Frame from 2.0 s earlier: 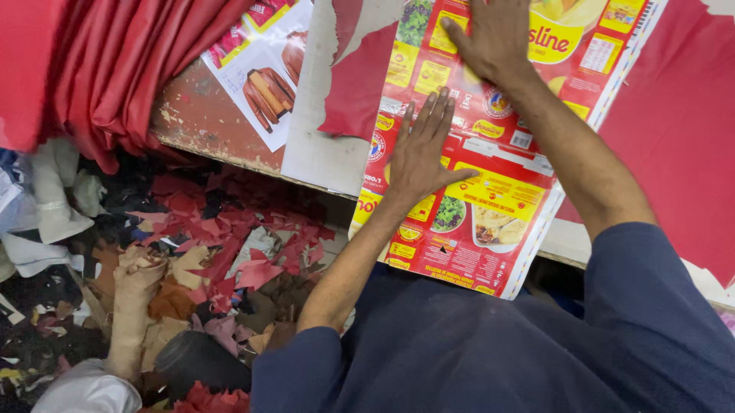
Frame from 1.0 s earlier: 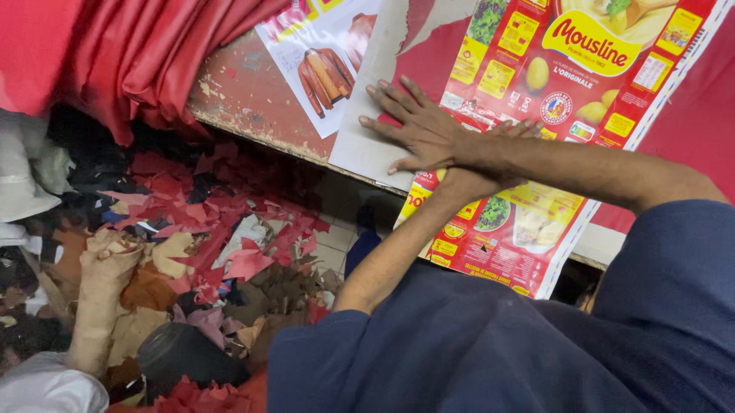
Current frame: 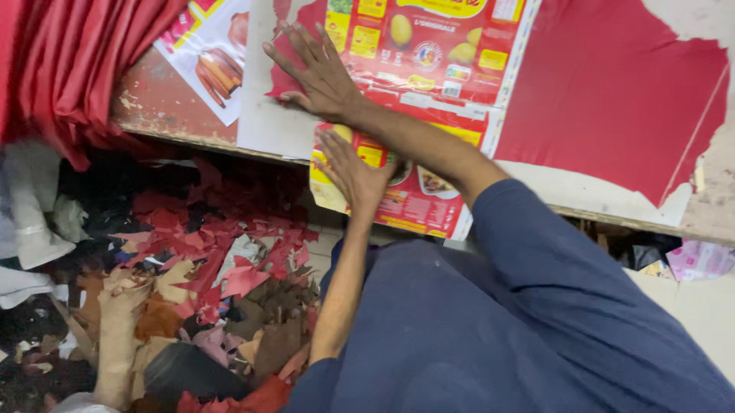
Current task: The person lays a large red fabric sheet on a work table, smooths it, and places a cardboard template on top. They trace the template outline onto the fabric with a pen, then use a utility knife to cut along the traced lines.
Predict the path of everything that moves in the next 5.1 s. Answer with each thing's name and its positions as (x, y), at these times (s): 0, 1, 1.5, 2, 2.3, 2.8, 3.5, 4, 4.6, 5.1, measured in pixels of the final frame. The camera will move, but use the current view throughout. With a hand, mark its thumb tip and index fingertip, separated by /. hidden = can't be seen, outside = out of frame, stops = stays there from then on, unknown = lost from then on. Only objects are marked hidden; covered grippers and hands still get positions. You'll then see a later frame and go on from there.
red and yellow printed cardboard template: (423, 69) (425, 69) (425, 64) (421, 64) (415, 61) (414, 59) (418, 56) (437, 53) (440, 60) (438, 62)
left hand: (401, 158)/(329, 128) (406, 155)/(327, 120) (412, 154)/(329, 122) (401, 149)/(315, 118) (396, 142)/(307, 109) (400, 138)/(309, 100) (398, 146)/(319, 110) (417, 165)/(339, 129) (423, 166)/(348, 133) (421, 160)/(343, 142)
right hand: (280, 100)/(265, 43) (382, 118)/(377, 64) (275, 79)/(271, 25) (342, 90)/(350, 36) (463, 91)/(494, 42) (460, 215)/(455, 192) outside outside outside (284, 92)/(278, 34)

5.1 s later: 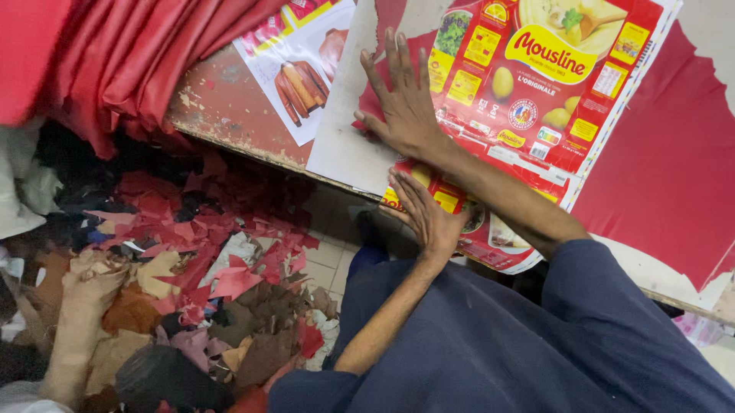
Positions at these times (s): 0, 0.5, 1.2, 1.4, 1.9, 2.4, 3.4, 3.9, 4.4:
red and yellow printed cardboard template: (519, 117) (513, 110) (504, 107) (509, 106) (511, 101) (504, 104) (464, 128) outside hidden
left hand: (477, 206)/(401, 174) (467, 190)/(388, 159) (464, 186)/(381, 160) (467, 189)/(387, 161) (466, 188)/(388, 155) (462, 198)/(398, 156) (341, 211)/(339, 203) (591, 226)/(560, 177) (538, 278)/(545, 258)
right hand: (356, 116)/(366, 58) (477, 148)/(517, 98) (438, 118)/(457, 68) (388, 116)/(399, 61) (374, 74)/(393, 14) outside (493, 247)/(506, 210) outside unknown

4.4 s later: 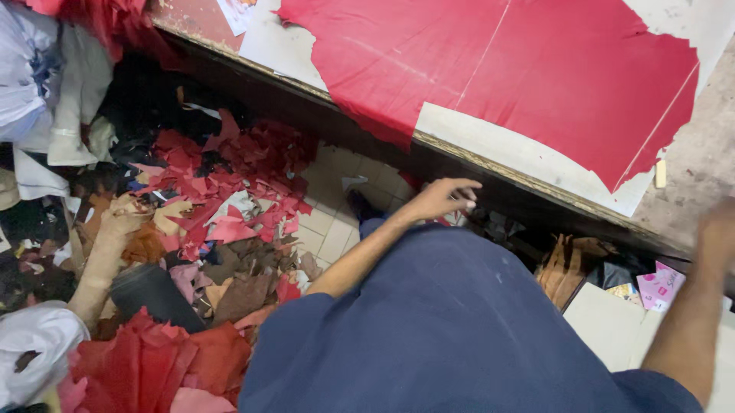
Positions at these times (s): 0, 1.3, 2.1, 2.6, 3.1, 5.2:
large red leather sheet: (494, 57) (475, 45) (487, 54) (490, 62) (505, 72) hidden
teal-handled utility knife: hidden outside outside (734, 226) (657, 197) (323, 119)
left hand: (471, 204)/(481, 185) (306, 26)/(289, 28) (283, 21)/(272, 9) (292, 17)/(281, 20) (299, 19)/outside unknown

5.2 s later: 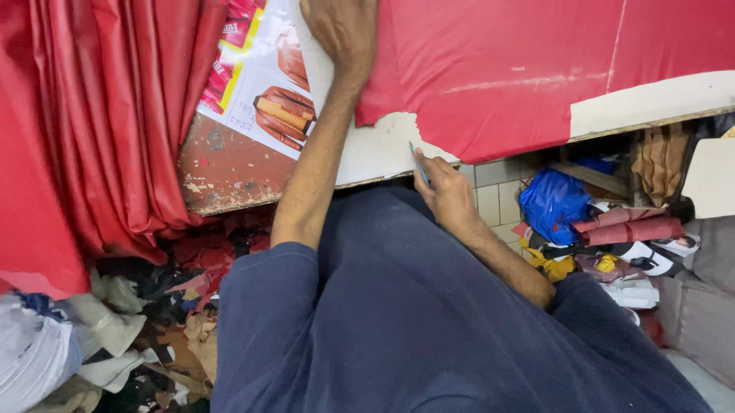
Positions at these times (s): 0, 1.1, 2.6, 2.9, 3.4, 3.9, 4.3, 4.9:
large red leather sheet: hidden (583, 69) (561, 59) (570, 57) (599, 32) outside stops
teal-handled utility knife: (420, 166) (445, 103) (605, 96) (635, 86) (565, 140) outside outside outside
curved red leather offcut strip: hidden hidden hidden hidden (478, 136) (502, 129) stops
right hand: (416, 175)/(417, 151) (427, 107)/(423, 102) (600, 107)/(589, 97) (633, 99)/(620, 89) (549, 150)/(532, 141) outside outside outside

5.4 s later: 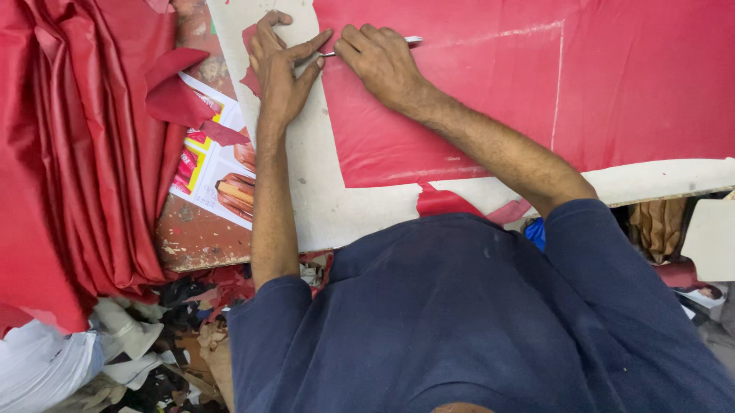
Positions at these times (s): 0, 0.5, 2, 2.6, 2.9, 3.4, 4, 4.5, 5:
large red leather sheet: (551, 80) (551, 80) (551, 80) (561, 66) (564, 71) (564, 93) (659, 87) (626, 62) (636, 66)
teal-handled utility knife: (370, 47) (384, 45) outside (508, 132) (533, 157) (562, 186) (646, 206) (711, 111) (727, 116)
left hand: (325, 63)/(329, 32) (322, 66)/(327, 35) (318, 55)/(320, 19) outside outside (350, 143)/(339, 147) (595, 87)/(584, 81) (594, 95)/(622, 63) (562, 105)/(557, 40)
right hand: (353, 57)/(346, 48) (365, 57)/(358, 49) (612, 0)/(603, 4) (520, 136)/(515, 124) (533, 161)/(538, 148) (553, 189)/(563, 176) (631, 190)/(612, 170) (686, 110)/(697, 101) (715, 118)/outside

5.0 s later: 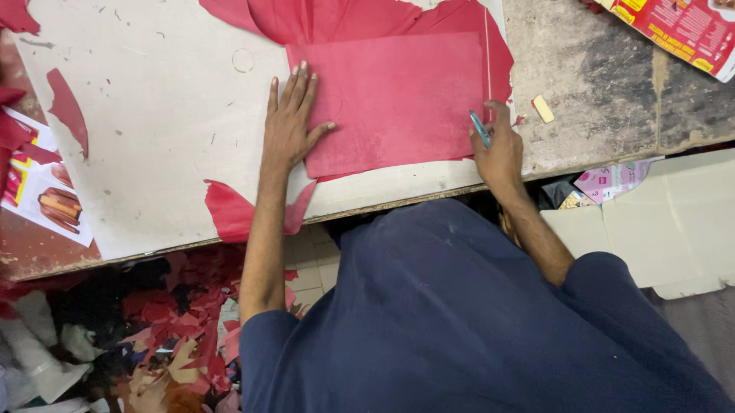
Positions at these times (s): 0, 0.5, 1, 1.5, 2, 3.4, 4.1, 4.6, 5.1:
large red leather sheet: (396, 92) (397, 89) (396, 91) (404, 105) (402, 106) (397, 92) (396, 96) (401, 120) (401, 120)
teal-handled utility knife: (480, 128) (496, 117) (515, 139) (498, 153) (499, 151) (496, 159) (498, 143) (361, 168) (364, 169)
left hand: (338, 125)/(313, 73) (354, 130)/(318, 75) (354, 136)/(318, 79) (346, 128)/(315, 76) (326, 170)/(324, 110) (322, 161)/(322, 106) (319, 173)/(327, 106) (330, 171)/(334, 106) (334, 171)/(338, 106)
right hand: (473, 131)/(490, 102) (484, 120)/(499, 96) (507, 137)/(507, 120) (493, 151)/(485, 134) (498, 147)/(487, 134) (495, 157)/(488, 138) (508, 153)/(500, 134) (360, 176)/(350, 171) (354, 178)/(345, 173)

